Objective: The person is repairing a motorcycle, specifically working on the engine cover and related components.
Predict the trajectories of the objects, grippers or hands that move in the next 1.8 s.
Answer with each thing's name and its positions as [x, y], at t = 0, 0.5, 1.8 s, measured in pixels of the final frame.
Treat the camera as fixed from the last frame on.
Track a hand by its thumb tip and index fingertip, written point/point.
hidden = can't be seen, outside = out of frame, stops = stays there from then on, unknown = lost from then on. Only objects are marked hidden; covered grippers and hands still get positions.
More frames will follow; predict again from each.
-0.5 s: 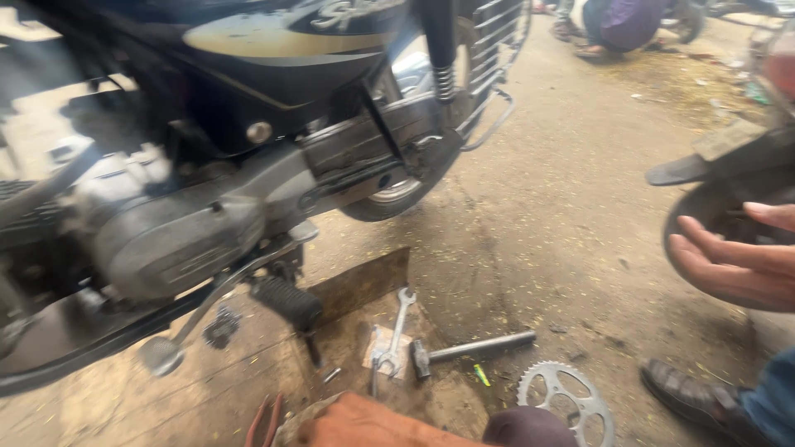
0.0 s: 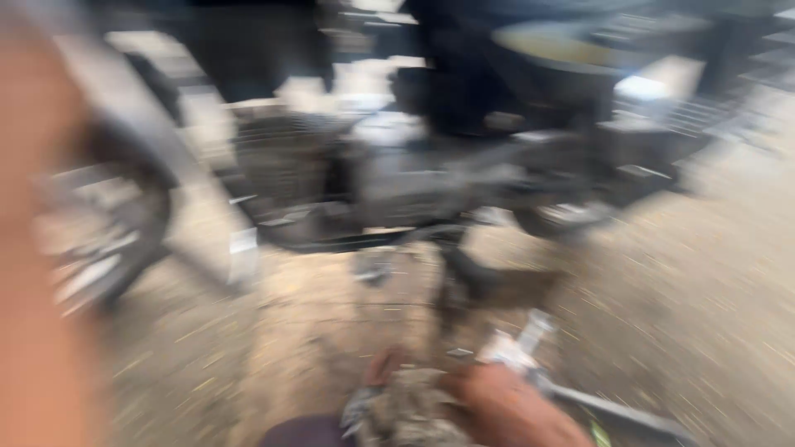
dirty grey-brown rag: [407, 410] hidden [538, 265]
left hand: [134, 42]/[124, 40] [210, 71]/[188, 69] unknown

